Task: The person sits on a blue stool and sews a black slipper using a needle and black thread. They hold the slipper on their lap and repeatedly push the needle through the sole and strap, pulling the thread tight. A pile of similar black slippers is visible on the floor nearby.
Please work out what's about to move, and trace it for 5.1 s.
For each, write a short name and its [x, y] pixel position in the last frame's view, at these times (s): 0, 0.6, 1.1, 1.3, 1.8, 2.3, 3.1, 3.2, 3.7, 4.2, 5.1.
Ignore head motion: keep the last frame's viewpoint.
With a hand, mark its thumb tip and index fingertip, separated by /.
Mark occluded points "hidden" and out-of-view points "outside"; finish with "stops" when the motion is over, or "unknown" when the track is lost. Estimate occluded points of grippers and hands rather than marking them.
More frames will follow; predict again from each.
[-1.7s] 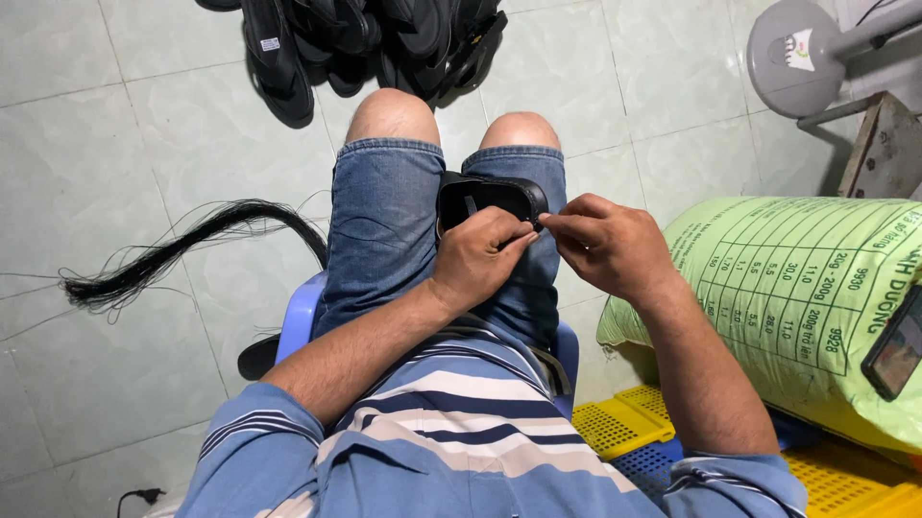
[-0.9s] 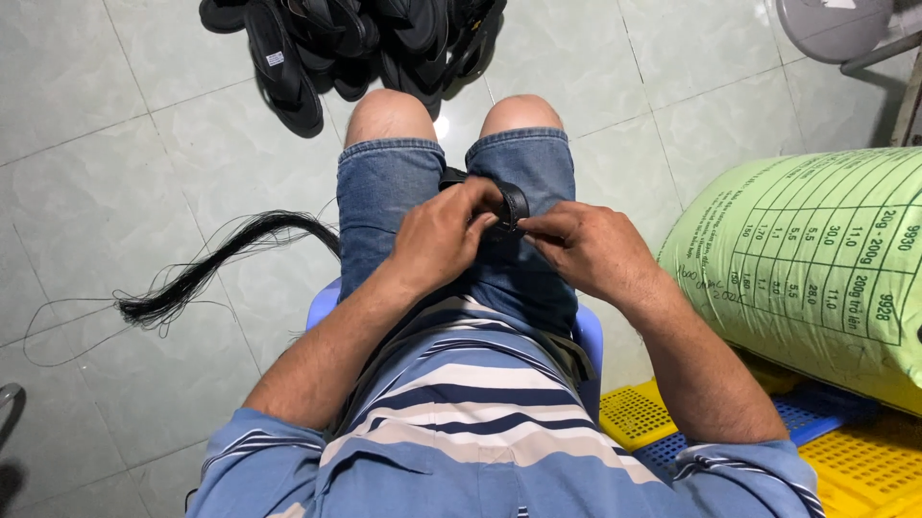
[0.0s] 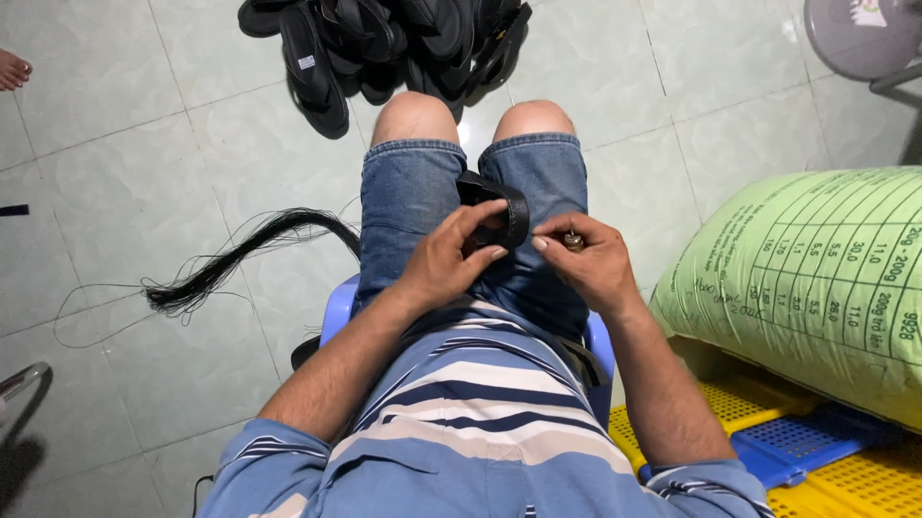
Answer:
sewing awl with wooden handle: [571, 240] [541, 242] [713, 215] [571, 232] [560, 244] hidden hidden hidden hidden hidden [567, 236]
black sewing thread strand: [529, 235] [508, 236] [596, 209] [536, 220] [549, 199] hidden hidden hidden hidden hidden [526, 231]
left hand: [500, 253]/[503, 203] [476, 263]/[480, 213] [468, 228]/[480, 228] [468, 244]/[481, 236] [494, 259]/[502, 224] [475, 247]/[490, 247] [504, 241]/[502, 234] [504, 239]/[505, 233] [523, 238]/[526, 231] [505, 239]/[516, 231] [496, 252]/[503, 201]
right hand: [538, 243]/[539, 231] [531, 236]/[519, 239] [757, 162]/[754, 151] [562, 236]/[553, 195] [536, 241]/[530, 232] [541, 238]/[529, 215] [543, 242]/[519, 229] [547, 241]/[522, 228] [547, 244]/[536, 229] [542, 247]/[531, 231] [529, 238]/[529, 231]

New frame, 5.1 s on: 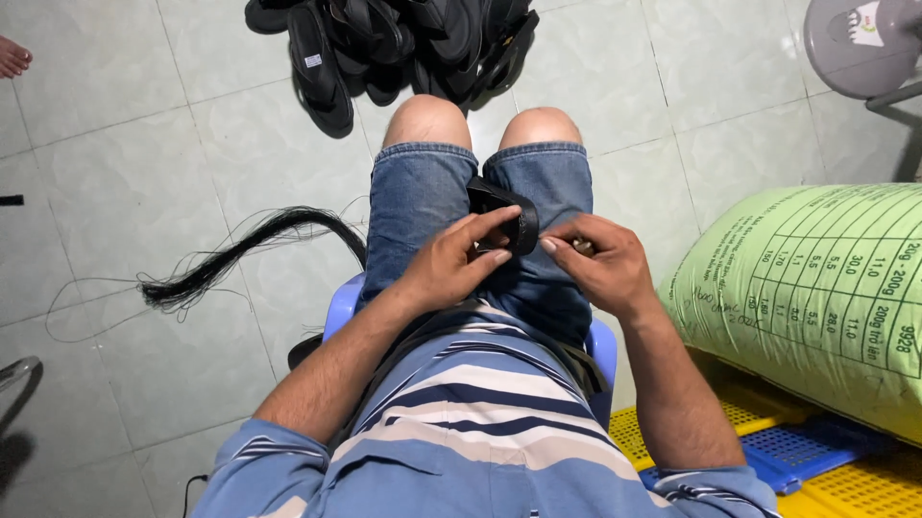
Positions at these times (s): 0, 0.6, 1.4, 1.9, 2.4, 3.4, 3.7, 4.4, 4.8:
black sewing thread strand: [539, 237] [552, 216] [572, 183] [535, 241] [403, 228] hidden hidden hidden hidden
left hand: [507, 257]/[517, 207] [505, 260]/[504, 208] [483, 274]/[505, 279] [502, 236]/[511, 220] [314, 185]/[299, 192] [535, 252]/[537, 245] [522, 253]/[524, 246] [511, 245]/[534, 221] [508, 224]/[536, 210]
right hand: [541, 245]/[541, 238] [513, 253]/[504, 236] [543, 239]/[538, 238] [548, 249]/[545, 247] [564, 243]/[544, 224] [571, 250]/[551, 239] [564, 258]/[543, 238] [555, 261]/[538, 240] [552, 257]/[546, 234]

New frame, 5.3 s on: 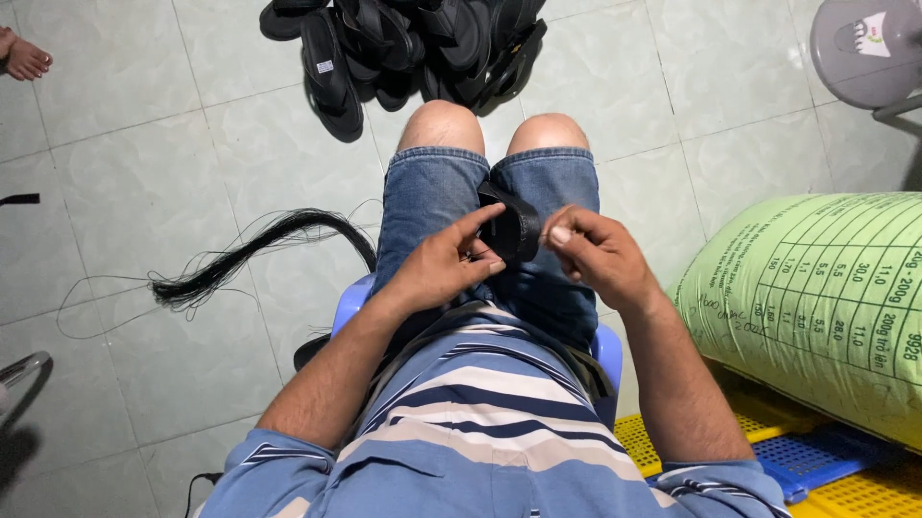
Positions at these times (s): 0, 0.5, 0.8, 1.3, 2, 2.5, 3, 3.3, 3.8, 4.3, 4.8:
black slipper: [511, 223] [510, 220] [510, 222] [510, 225] [520, 158] [504, 163] [500, 164] [504, 160] [507, 158] [512, 158] [518, 157]
sewing awl with wooden handle: [559, 243] [568, 218] [674, 204] [579, 243] [582, 253] [569, 232] [556, 239] hidden hidden hidden hidden
black sewing thread strand: hidden hidden [576, 224] [540, 235] hidden hidden hidden hidden hidden hidden hidden
left hand: [496, 269]/[502, 207] [497, 220]/[506, 215] [487, 252]/[499, 250] [495, 240]/[505, 225] [537, 257]/[535, 197] [529, 251]/[532, 213] [425, 216]/[437, 194] [516, 238]/[514, 226] [523, 231]/[522, 225] [550, 228]/[549, 224] [538, 242]/[549, 230]
right hand: [551, 228]/[554, 248] [535, 222]/[538, 213] [651, 182]/[679, 138] [554, 241]/[547, 238] [561, 247]/[558, 249] [545, 238]/[547, 235] [554, 248]/[537, 232] [560, 246]/[537, 230] [568, 241]/[542, 225] [571, 237]/[558, 220] [564, 240]/[551, 224]

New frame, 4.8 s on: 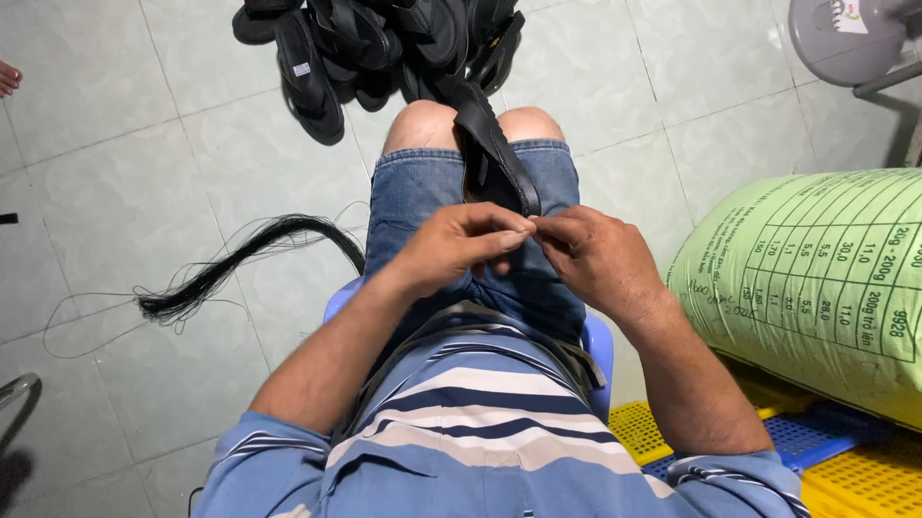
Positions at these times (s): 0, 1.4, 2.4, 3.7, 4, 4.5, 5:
black slipper: [494, 154] [484, 161] [486, 163] [476, 160] [478, 164] [478, 156] [485, 156]
sewing awl with wooden handle: hidden [544, 232] [687, 188] hidden [542, 235] [543, 233] hidden
black sewing thread strand: hidden hidden [576, 213] hidden [403, 217] hidden hidden
left hand: [518, 240]/[529, 227] [483, 249]/[483, 214] [450, 235]/[462, 232] [503, 251]/[513, 239] [296, 169]/[265, 146] [500, 236]/[499, 228] [524, 229]/[528, 224]
right hand: [545, 236]/[532, 220] [529, 223]/[529, 243] [660, 167]/[700, 138] [518, 242]/[511, 223] [536, 242]/[521, 223] [540, 231]/[518, 220] [557, 229]/[537, 218]

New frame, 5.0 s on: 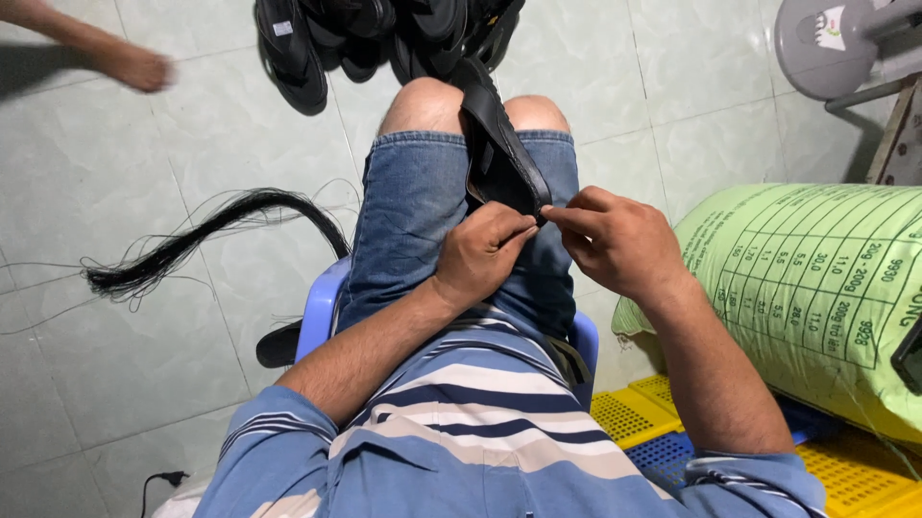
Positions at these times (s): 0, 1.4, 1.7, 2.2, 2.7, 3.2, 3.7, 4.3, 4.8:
sewing awl with wooden handle: hidden [607, 250] [577, 233] [649, 215] [727, 195] [559, 241] [569, 231] [566, 249] [557, 236]
black sewing thread strand: hidden hidden hidden hidden [604, 198] [565, 215] [525, 232] hidden hidden
left hand: [534, 226]/[538, 221] [510, 223]/[536, 202] [504, 243]/[514, 195] [492, 248]/[491, 204] [467, 230]/[480, 224] [468, 237]/[475, 250] [490, 245]/[504, 259] [495, 249]/[510, 204] [357, 189]/[308, 147]
right hand: [567, 229]/[549, 216] [586, 253]/[579, 213] [544, 226]/[546, 215] [519, 247]/[504, 231] [718, 162]/[750, 147] [536, 240]/[527, 230] [540, 230]/[533, 228] [542, 257]/[539, 261] [546, 241]/[531, 226]

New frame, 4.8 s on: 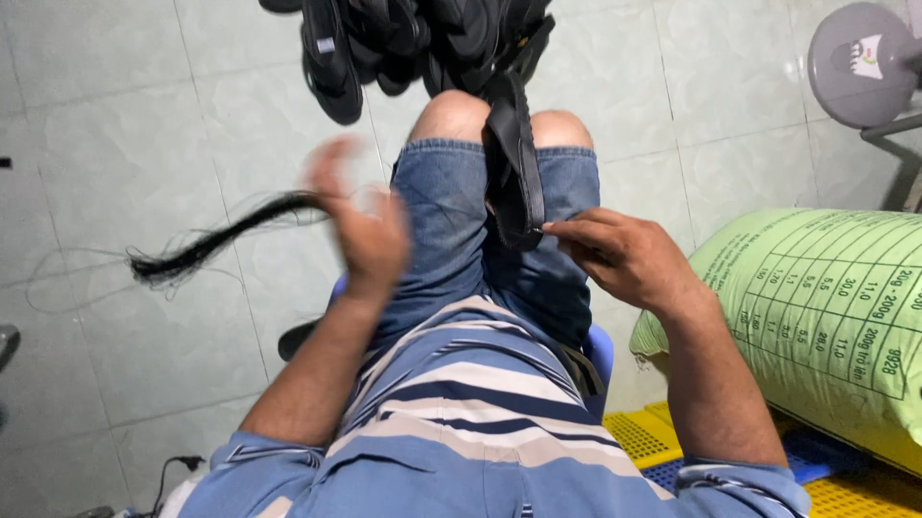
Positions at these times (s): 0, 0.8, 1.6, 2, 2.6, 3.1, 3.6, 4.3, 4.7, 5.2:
sewing awl with wooden handle: [573, 242] hidden [564, 251] [566, 251] [586, 244] [638, 225] [696, 203] [582, 247] [574, 251] [586, 234]
black sewing thread strand: hidden hidden hidden hidden hidden hidden [621, 212] [525, 238] [494, 227] [461, 215]
left hand: [386, 188]/[345, 146] [536, 246]/[537, 240] [499, 264]/[501, 263] [522, 247]/[526, 220] [510, 235]/[529, 212] [509, 272]/[508, 224] [491, 240]/[504, 234] [496, 212]/[501, 232] [501, 239]/[517, 219] [400, 201]/[410, 192]
right hand: [562, 246]/[548, 231] [576, 253]/[548, 235] [557, 258]/[543, 239] [558, 255]/[546, 237] [551, 242]/[550, 232] [533, 252]/[520, 240] [670, 185]/[725, 151] [556, 244]/[549, 237] [543, 245]/[538, 240] [572, 234]/[552, 215]

